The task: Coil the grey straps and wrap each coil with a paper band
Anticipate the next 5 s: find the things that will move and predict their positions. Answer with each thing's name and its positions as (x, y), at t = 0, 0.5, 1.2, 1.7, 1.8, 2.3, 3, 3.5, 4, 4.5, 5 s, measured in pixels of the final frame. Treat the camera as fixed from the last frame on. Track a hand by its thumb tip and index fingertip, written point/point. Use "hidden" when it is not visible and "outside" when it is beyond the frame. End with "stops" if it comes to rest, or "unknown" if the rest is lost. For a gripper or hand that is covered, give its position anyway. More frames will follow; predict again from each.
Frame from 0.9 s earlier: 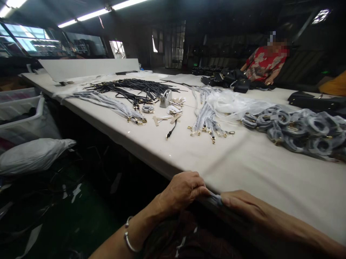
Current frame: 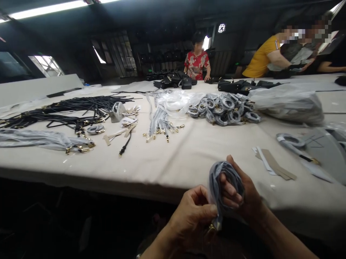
grey strap with gold clasps: (224, 187) (228, 181) (226, 184) (227, 186) (224, 185) (209, 171) (205, 163) (205, 165) (204, 165) (199, 161) (199, 164)
paper band: (278, 165) (278, 165) (278, 165) (278, 165) (278, 165) (278, 165) (278, 165) (278, 165) (271, 159) (281, 154) (209, 170)
left hand: (220, 210)/(212, 202) (218, 193)/(206, 177) (217, 197)/(204, 195) (226, 204)/(213, 192) (224, 200)/(213, 191) (205, 184)/(210, 185) (204, 174)/(206, 174) (201, 173)/(202, 178) (200, 173)/(203, 176) (198, 168)/(198, 168) (196, 170)/(193, 171)
right hand: (226, 159)/(222, 180) (233, 156)/(227, 173) (230, 158)/(227, 179) (228, 158)/(230, 187) (225, 158)/(227, 184) (221, 158)/(221, 155) (205, 175)/(203, 174) (276, 164)/(277, 167) (269, 167)/(275, 167) (288, 158)/(287, 162) (214, 171)/(215, 177)

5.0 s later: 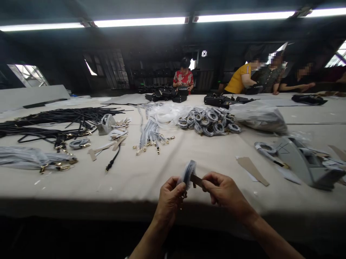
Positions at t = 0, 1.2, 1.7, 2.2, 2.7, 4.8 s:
grey strap with gold clasps: (189, 175) (199, 186) (197, 186) (200, 189) (205, 186) (217, 172)
paper band: (197, 181) (188, 189) (191, 193) (194, 196) (203, 192) (220, 174)
left hand: (185, 182)/(183, 183) (200, 199)/(194, 196) (195, 197)/(192, 198) (190, 199)/(194, 201) (201, 204)/(204, 194) (218, 178)/(210, 178)
right hand: (203, 182)/(204, 187) (198, 196)/(196, 194) (197, 194)/(194, 192) (197, 199)/(195, 201) (205, 195)/(198, 190) (288, 179)/(285, 182)

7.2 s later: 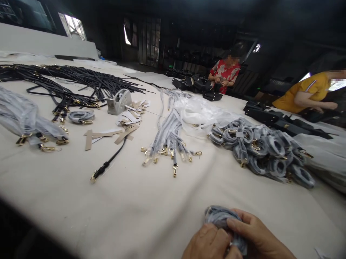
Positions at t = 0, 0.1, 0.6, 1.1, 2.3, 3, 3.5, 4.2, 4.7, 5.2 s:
grey strap with gold clasps: (224, 222) (225, 224) (223, 221) (227, 207) (228, 192) (224, 194) (222, 191) (214, 190) (227, 172) (238, 175)
paper band: (238, 243) (243, 247) (235, 240) (233, 221) (232, 208) (228, 207) (221, 200) (221, 199) (221, 168) (231, 169)
grey strap with gold clasps: (159, 140) (159, 140) (159, 140) (159, 140) (159, 140) (159, 140) (159, 140) (159, 140) (161, 138) (152, 147)
left hand: (229, 242)/(232, 250) (234, 245)/(237, 250) (233, 245)/(231, 249) (209, 222)/(211, 217) (222, 179)/(227, 176) (231, 186)/(220, 181) (220, 181)/(217, 179) (215, 178)/(212, 171) (151, 152)/(147, 152) (152, 172)/(147, 177)
right hand: (228, 220)/(223, 224) (231, 219)/(223, 221) (230, 225)/(227, 201) (232, 196)/(226, 188) (232, 186)/(223, 176) (227, 184)/(218, 173) (222, 186)/(223, 184) (218, 187)/(211, 177) (226, 167)/(223, 163) (178, 202)/(173, 194)

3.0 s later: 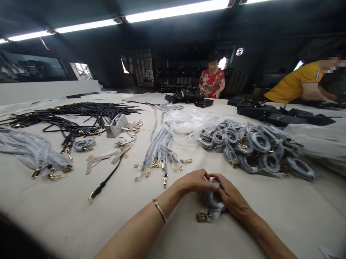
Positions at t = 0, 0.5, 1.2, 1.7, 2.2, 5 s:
grey strap with gold clasps: (214, 198) (212, 195) (205, 195) (219, 175) (226, 175) (226, 175)
paper band: (217, 211) (211, 204) (211, 203) (212, 171) (219, 171) (219, 171)
grey strap with gold clasps: (150, 155) (150, 155) (150, 155) (152, 152) (139, 162) hidden
left hand: (216, 188)/(209, 185) (208, 184)/(207, 183) (204, 182)/(201, 176) (142, 167)/(138, 168) (137, 184)/(134, 190) unknown
right hand: (216, 187)/(209, 178) (211, 190)/(212, 188) (208, 191)/(202, 183) (217, 170)/(215, 167) (155, 207)/(158, 203) unknown

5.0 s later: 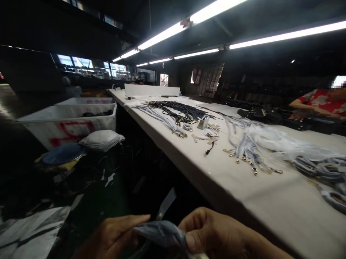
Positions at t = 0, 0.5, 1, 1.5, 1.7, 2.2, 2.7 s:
grey strap with gold clasps: (159, 232) (222, 250) (262, 241) (290, 213) (300, 194) (309, 195) (316, 197)
left hand: (146, 232)/(158, 219) (208, 242)/(212, 242) (233, 247)/(226, 240) (306, 213)/(284, 207) (308, 185)/(293, 182) (265, 199)/(265, 211) (316, 189)/(323, 206)
right hand: (191, 247)/(180, 254) (243, 240)/(241, 254) (297, 238)/(276, 240) (342, 214)/(307, 219) (323, 196)/(320, 213) outside outside

